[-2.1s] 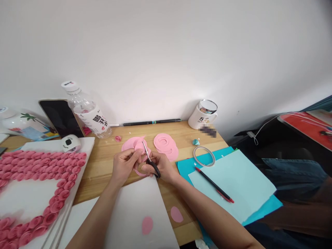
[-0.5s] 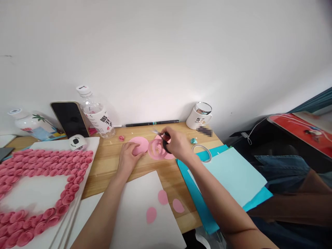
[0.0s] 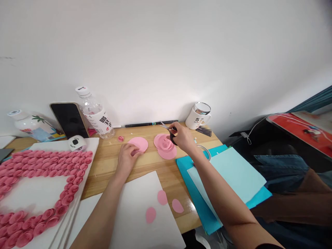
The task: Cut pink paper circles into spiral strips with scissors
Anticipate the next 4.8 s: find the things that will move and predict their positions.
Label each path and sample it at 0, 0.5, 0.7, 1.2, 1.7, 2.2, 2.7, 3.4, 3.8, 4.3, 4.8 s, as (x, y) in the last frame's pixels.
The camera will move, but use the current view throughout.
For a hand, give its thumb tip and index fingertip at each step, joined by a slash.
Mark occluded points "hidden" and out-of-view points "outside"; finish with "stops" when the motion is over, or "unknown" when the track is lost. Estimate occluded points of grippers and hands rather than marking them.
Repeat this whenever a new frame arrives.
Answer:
black-handled scissors: (171, 132) (172, 177) (166, 144) (159, 149) (153, 157) (154, 157) (154, 156) stops
pink paper spiral: (164, 144) (163, 137) stops
small pink paper scrap: (162, 198) (176, 211) stops
pink paper circle: (139, 145) (138, 144) (136, 133) (140, 132) (137, 129) (138, 133) (138, 133) (140, 134) stops
left hand: (141, 150)/(140, 151) (132, 145)/(133, 144) (132, 141)/(130, 144) (141, 144)/(140, 146) (144, 145)/(140, 154) (146, 148)/(145, 153) (146, 148)/(145, 153) (148, 149)/(147, 158) stops
right hand: (170, 136)/(169, 129) (188, 196)/(171, 184) (156, 147)/(159, 141) (149, 153)/(152, 147) (143, 161)/(144, 154) (144, 160)/(147, 159) (145, 161)/(146, 157) (146, 163)/(148, 154) (146, 161)/(148, 155) (147, 160)/(149, 157) (148, 160)/(150, 154)

